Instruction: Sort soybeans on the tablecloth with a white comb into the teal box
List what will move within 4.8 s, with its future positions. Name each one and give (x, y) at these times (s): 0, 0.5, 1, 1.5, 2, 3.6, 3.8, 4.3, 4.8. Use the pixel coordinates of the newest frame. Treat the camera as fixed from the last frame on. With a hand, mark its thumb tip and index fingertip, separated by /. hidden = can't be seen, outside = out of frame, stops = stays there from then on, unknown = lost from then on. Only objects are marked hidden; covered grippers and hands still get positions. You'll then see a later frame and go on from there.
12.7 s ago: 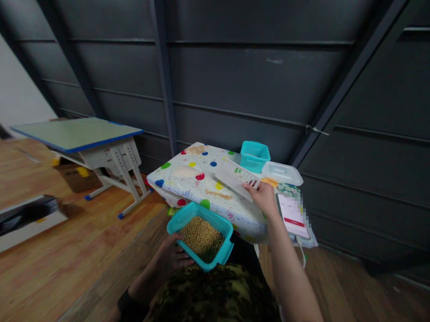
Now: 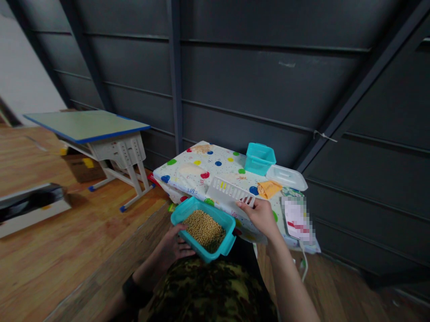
white plastic comb: (230, 196) (236, 192) (255, 187) (253, 187) (250, 187) (254, 179) (250, 180) (251, 179) (247, 183)
right hand: (238, 202)/(247, 213) (244, 199)/(246, 208) (261, 192)/(263, 202) (258, 193)/(261, 201) (257, 192)/(258, 201) (260, 186)/(262, 193) (257, 187)/(259, 196) stops

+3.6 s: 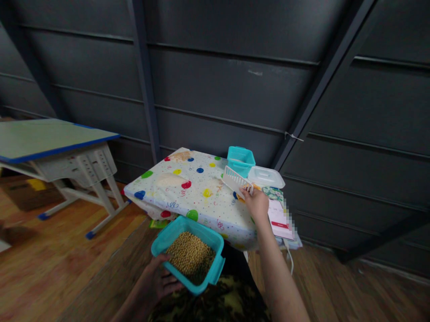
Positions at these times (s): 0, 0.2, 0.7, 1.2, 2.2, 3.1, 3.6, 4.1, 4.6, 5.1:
white plastic comb: (236, 182) (233, 184) (234, 183) (230, 187) (224, 189) (218, 192) (221, 191) (231, 178) (225, 184) (222, 188)
right hand: (243, 189)/(245, 196) (240, 191)/(243, 199) (240, 190)/(242, 197) (237, 192)/(240, 199) (232, 194)/(236, 202) (228, 197)/(230, 203) (230, 192)/(233, 199) (235, 184)/(238, 193) (232, 188)/(235, 194) (230, 193)/(234, 198)

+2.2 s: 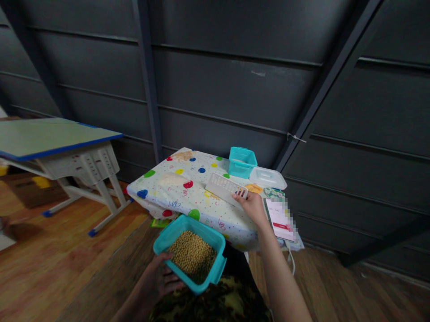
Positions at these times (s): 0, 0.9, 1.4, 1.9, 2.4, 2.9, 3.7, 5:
white plastic comb: (226, 190) (220, 192) (223, 191) (233, 178) (227, 184) (224, 188) (219, 192) (216, 196)
right hand: (234, 194)/(238, 202) (229, 197)/(232, 203) (232, 193)/(234, 199) (236, 184)/(240, 193) (234, 189)/(236, 194) (232, 193)/(236, 198) (228, 195)/(229, 197) (225, 198)/(226, 198)

